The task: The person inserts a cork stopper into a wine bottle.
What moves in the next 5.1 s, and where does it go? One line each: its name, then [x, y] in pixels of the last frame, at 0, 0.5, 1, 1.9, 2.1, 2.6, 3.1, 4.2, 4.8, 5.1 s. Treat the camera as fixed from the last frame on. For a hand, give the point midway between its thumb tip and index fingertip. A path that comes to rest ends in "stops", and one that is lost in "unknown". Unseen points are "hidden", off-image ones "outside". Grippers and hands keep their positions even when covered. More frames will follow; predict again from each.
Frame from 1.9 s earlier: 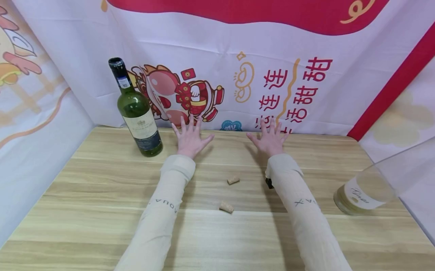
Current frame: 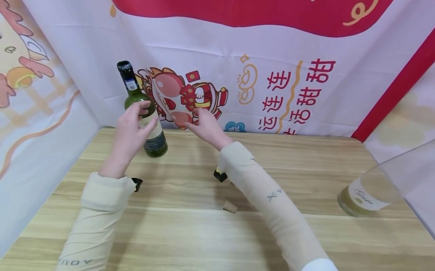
green wine bottle: [145, 116] [145, 116] [144, 117] [148, 125] [155, 128] [169, 141] [187, 157] [197, 167] stops
cork stopper: [230, 207] [230, 207] [230, 207] [230, 207] [230, 207] [230, 207] [230, 207] hidden [228, 206] [229, 198]
left hand: [151, 110] [128, 101] [133, 99] [144, 110] [151, 115] [166, 130] [186, 147] [195, 157] [194, 157] unknown
right hand: [186, 117] [163, 121] [156, 121] [156, 129] [159, 133] [169, 147] [186, 164] [209, 191] [225, 209] [225, 196]

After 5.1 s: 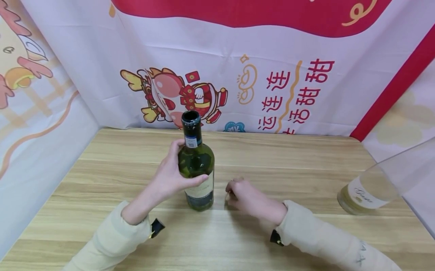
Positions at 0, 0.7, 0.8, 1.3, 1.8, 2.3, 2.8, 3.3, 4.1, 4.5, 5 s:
cork stopper: [229, 198] [232, 160] [231, 153] [225, 127] [213, 104] [193, 99] [189, 108] [189, 110] stops
right hand: [225, 196] [225, 159] [225, 154] [218, 130] [205, 107] [186, 102] [181, 108] [182, 110] [193, 122] [207, 149] [207, 174]

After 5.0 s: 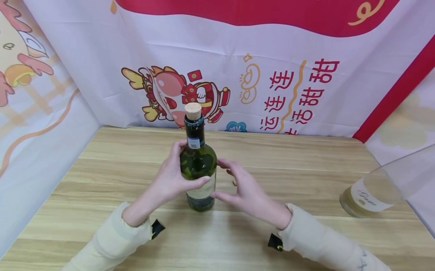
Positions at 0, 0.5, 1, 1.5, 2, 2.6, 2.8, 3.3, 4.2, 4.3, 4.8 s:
green wine bottle: [199, 167] [198, 167] [198, 168] [190, 160] [168, 127] [158, 108] [159, 108] [162, 111] stops
cork stopper: [194, 111] [194, 111] [193, 112] [182, 101] [149, 57] [141, 47] [144, 50] [148, 56] stops
left hand: [196, 159] [197, 159] [197, 161] [190, 152] [167, 118] [156, 97] [158, 97] [159, 101] [167, 156] [173, 158] [206, 166]
right hand: [210, 176] [204, 184] [196, 183] [187, 176] [169, 147] [162, 127] [163, 125] [166, 127] [200, 159] [206, 161] [237, 170]

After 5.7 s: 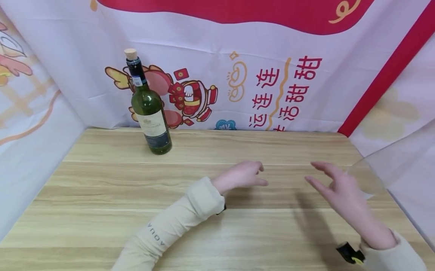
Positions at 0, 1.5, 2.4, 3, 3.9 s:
clear glass wine bottle: [374, 173] [376, 170] [328, 161] [271, 159] [225, 174]
left hand: [262, 176] [347, 180] [305, 179] [257, 181] [222, 193]
right hand: [304, 169] [394, 143] [335, 137] [270, 138] [218, 161]

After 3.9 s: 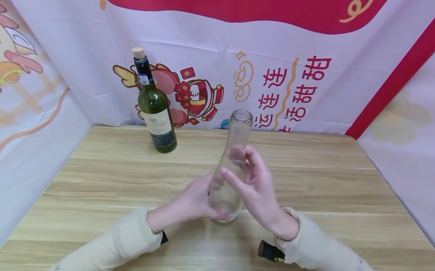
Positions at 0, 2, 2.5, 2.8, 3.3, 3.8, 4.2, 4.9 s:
cork stopper: hidden hidden hidden hidden [249, 151] [256, 126] [262, 110] [263, 94]

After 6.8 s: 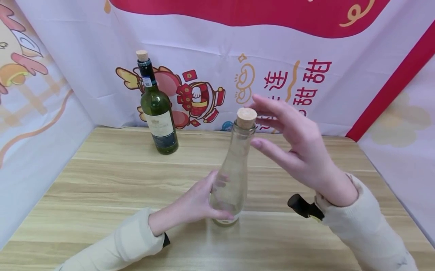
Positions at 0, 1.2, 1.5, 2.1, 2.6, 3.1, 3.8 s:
clear glass wine bottle: [232, 179] [233, 177] [233, 177] [277, 156] [336, 143] [379, 149] [404, 171]
cork stopper: [246, 118] [247, 118] [248, 118] [312, 84] [404, 65] hidden hidden
left hand: [228, 192] [225, 201] [227, 201] [264, 187] [307, 179] [353, 177] [377, 187]
right hand: [248, 122] [224, 178] [224, 175] [264, 154] [320, 142] [374, 133] [409, 150]

